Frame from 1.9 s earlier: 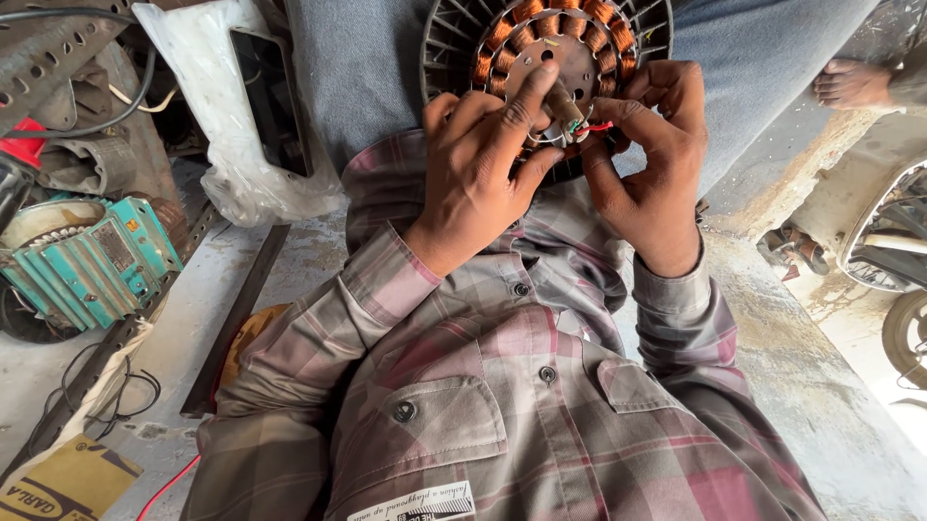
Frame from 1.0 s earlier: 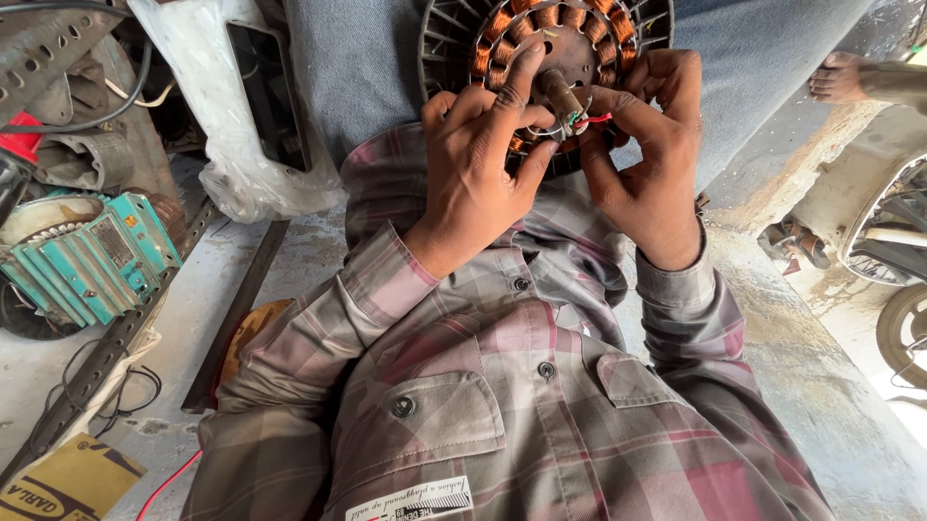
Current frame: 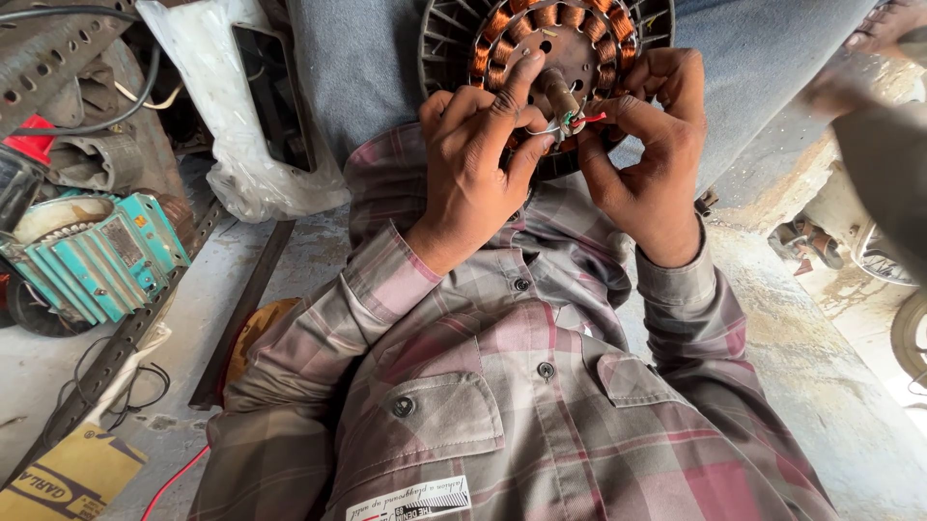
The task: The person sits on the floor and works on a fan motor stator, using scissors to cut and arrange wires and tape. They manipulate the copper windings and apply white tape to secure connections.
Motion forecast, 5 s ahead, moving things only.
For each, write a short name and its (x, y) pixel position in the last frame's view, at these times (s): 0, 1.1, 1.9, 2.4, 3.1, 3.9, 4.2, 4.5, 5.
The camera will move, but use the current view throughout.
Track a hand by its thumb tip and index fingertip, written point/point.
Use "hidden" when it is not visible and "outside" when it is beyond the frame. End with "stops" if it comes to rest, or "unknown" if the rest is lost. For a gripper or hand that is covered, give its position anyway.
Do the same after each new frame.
fan motor stator with copper windings: (553, 56) (552, 62) (551, 64) (550, 66) (556, 93) (523, 352) (525, 316) (527, 331) (534, 370)
left hand: (555, 132)/(533, 56) (553, 129)/(542, 57) (555, 130)/(556, 63) (550, 137)/(550, 69) (589, 155)/(598, 100) (592, 431)/(607, 352) (603, 389)/(605, 329) (610, 400)/(605, 340) (613, 437)/(600, 375)
right hand: (589, 132)/(592, 119) (589, 131)/(583, 109) (584, 123)/(584, 113) (589, 132)/(599, 117) (625, 155)/(639, 142) (682, 208)/(661, 140) (591, 209)/(644, 134) (638, 213)/(655, 106) (681, 232)/(657, 108)

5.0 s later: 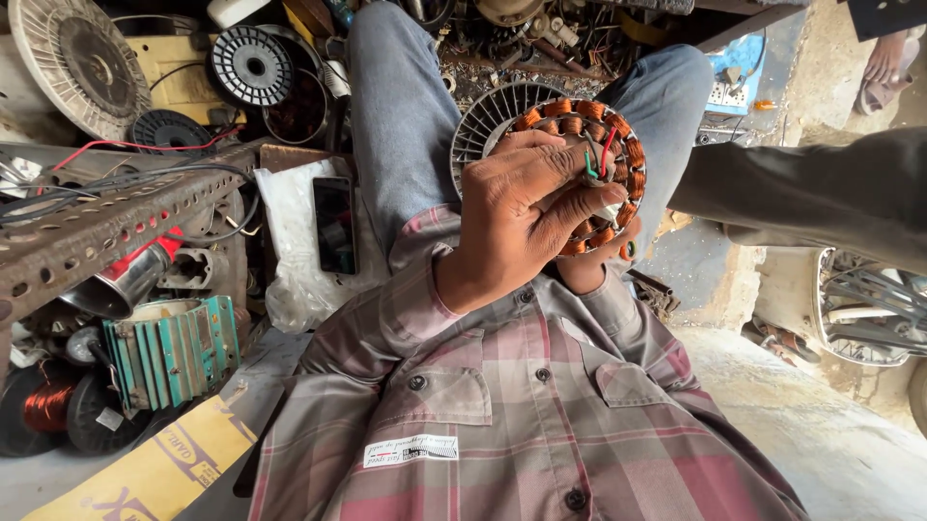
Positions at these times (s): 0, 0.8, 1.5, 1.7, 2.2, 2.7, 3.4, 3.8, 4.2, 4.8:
fan motor stator with copper windings: (572, 177) (574, 178) (572, 171) (571, 168) (567, 173) (569, 176) (591, 201) (639, 202) (591, 164) (519, 141)
left hand: (621, 197)/(603, 164) (615, 194)/(605, 164) (615, 184)/(607, 153) (610, 179)/(601, 145) (581, 164)/(578, 141) (574, 156)/(575, 140) (572, 178)/(586, 153) (608, 232)/(633, 189) (568, 177)/(585, 175) (501, 155)/(506, 131)
right hand: (636, 212)/(596, 152) (639, 203)/(595, 159) (573, 190)/(577, 164) (561, 188)/(569, 184) (573, 200)/(568, 201) (587, 210)/(562, 182) (625, 225)/(606, 201) (668, 216)/(650, 220) (610, 164)/(607, 181) (516, 172)/(529, 171)

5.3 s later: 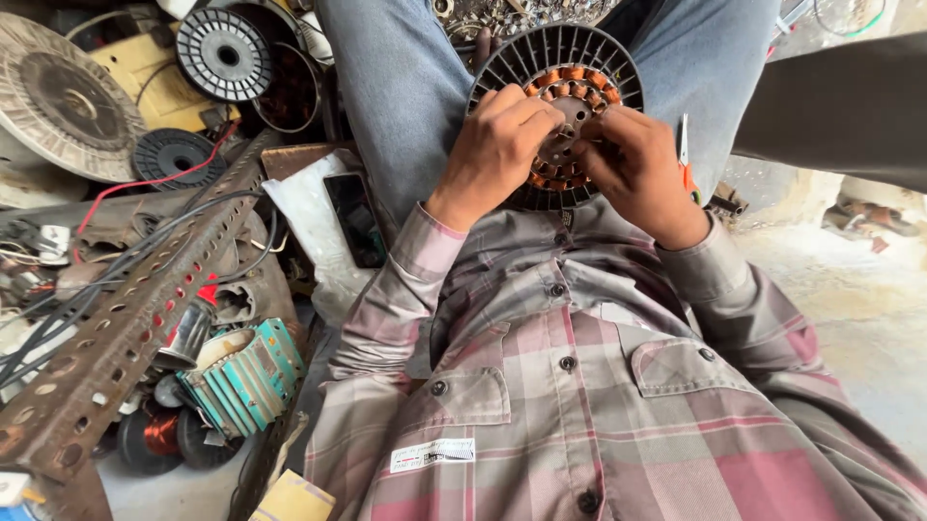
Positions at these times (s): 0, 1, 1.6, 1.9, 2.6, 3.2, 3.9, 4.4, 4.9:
left hand: (552, 123)/(559, 116) (549, 147)/(540, 146) (565, 159)/(573, 145) (573, 162)/(577, 148) (585, 172)/(587, 155) (578, 164)/(574, 151) (572, 179)/(562, 165) (586, 175)/(571, 164) (543, 156)/(537, 154)
right hand: (584, 150)/(587, 146) (574, 196)/(556, 176) (600, 164)/(595, 156) (602, 155)/(601, 148) (595, 161)/(592, 158) (590, 168)/(589, 159) (586, 173)/(579, 162) (584, 171)/(582, 159) (601, 149)/(615, 137)

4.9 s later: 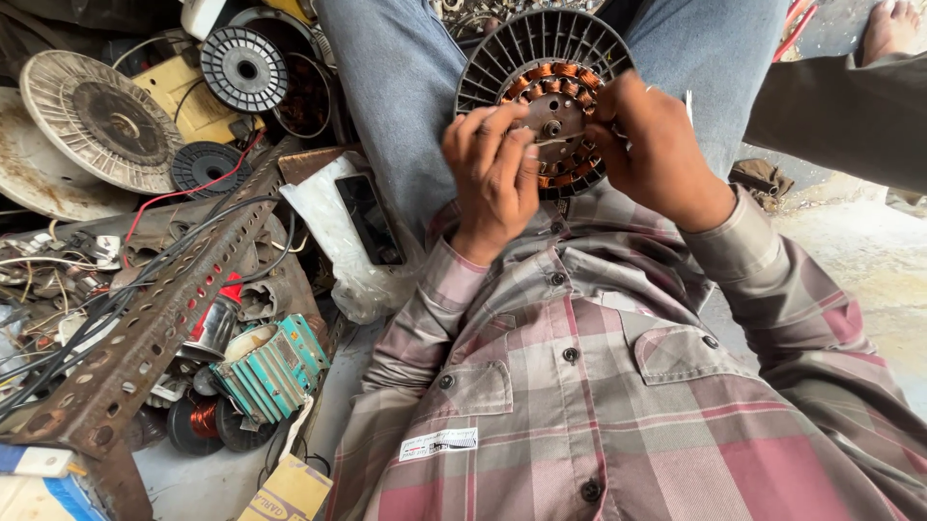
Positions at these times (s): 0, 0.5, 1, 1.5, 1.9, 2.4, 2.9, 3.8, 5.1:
left hand: (531, 139)/(528, 137) (521, 150)/(537, 152) (522, 145)/(537, 145) (559, 97)/(547, 83) (549, 137)/(513, 80) (565, 137)/(508, 68) (552, 131)/(511, 67) (551, 144)/(549, 135) (558, 135)/(553, 96)
right hand: (593, 127)/(604, 113) (585, 151)/(562, 150) (593, 161)/(562, 145) (585, 164)/(563, 151) (581, 161)/(555, 148) (559, 124)/(553, 114) (620, 93)/(629, 93) (609, 100)/(605, 99) (587, 149)/(580, 146)

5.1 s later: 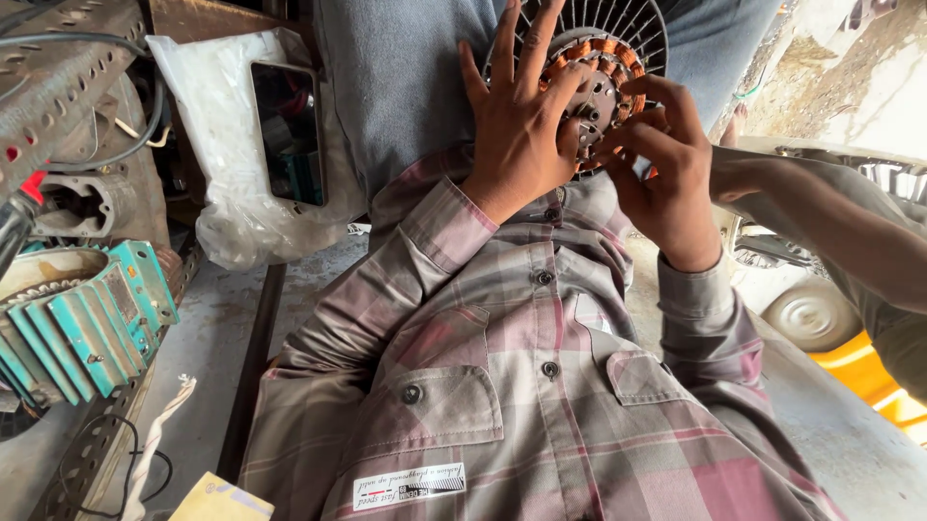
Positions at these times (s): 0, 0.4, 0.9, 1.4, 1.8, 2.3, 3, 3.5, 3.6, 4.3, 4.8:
orange-handled scissors: (649, 190) (649, 190) (649, 190) (649, 190) (649, 190) (649, 190) (649, 190) (649, 190) (649, 190) (649, 190) (662, 177)
left hand: (565, 121)/(584, 81) (576, 118)/(592, 84) (571, 121)/(581, 97) (571, 117)/(586, 88) (572, 119)/(586, 89) (571, 116)/(585, 99) (615, 119)/(601, 112) (576, 143)/(559, 146) (563, 159)/(557, 146) (570, 202)/(594, 51) (546, 143)/(612, 47)
right hand: (604, 149)/(604, 144) (587, 110)/(583, 108) (595, 96)/(606, 92) (607, 102)/(607, 104) (601, 107)/(616, 113) (604, 107)/(607, 119) (617, 104)/(619, 119) (618, 108)/(631, 116) (628, 111)/(635, 114) (661, 105)/(671, 82) (671, 172)/(687, 155)

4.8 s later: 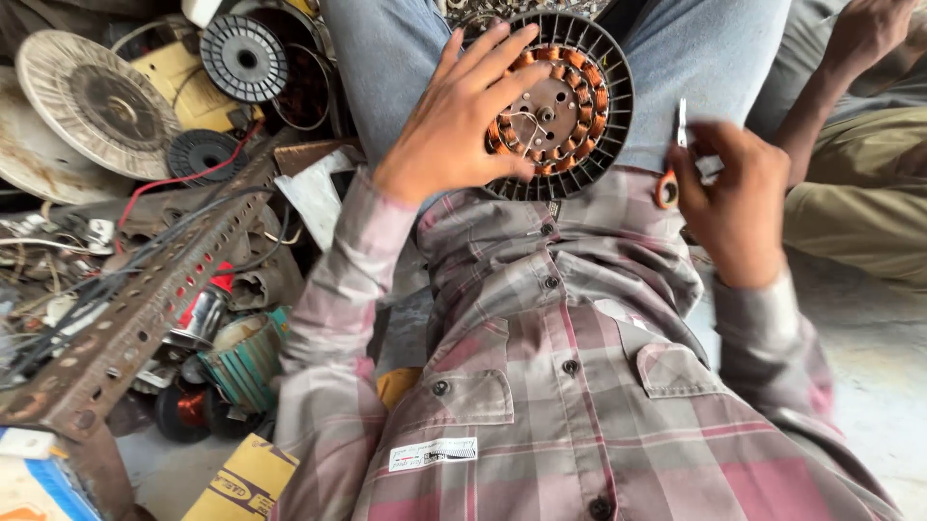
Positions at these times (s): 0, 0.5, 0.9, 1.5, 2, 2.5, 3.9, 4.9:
orange-handled scissors: (676, 156) (671, 165) (681, 192) (553, 187) (552, 189) (547, 185) stops
left hand: (524, 164)/(540, 70) (475, 143)/(478, 146) (516, 139)/(510, 138) (518, 143)/(513, 147) (523, 143)/(519, 142) stops
right hand: (666, 152)/(678, 129) (664, 196)/(688, 148) (682, 206)/(677, 162) (568, 220)/(554, 208) (559, 221)/(550, 197) (554, 214)/(547, 195) (549, 213)/(554, 205) (545, 218)/(556, 211)

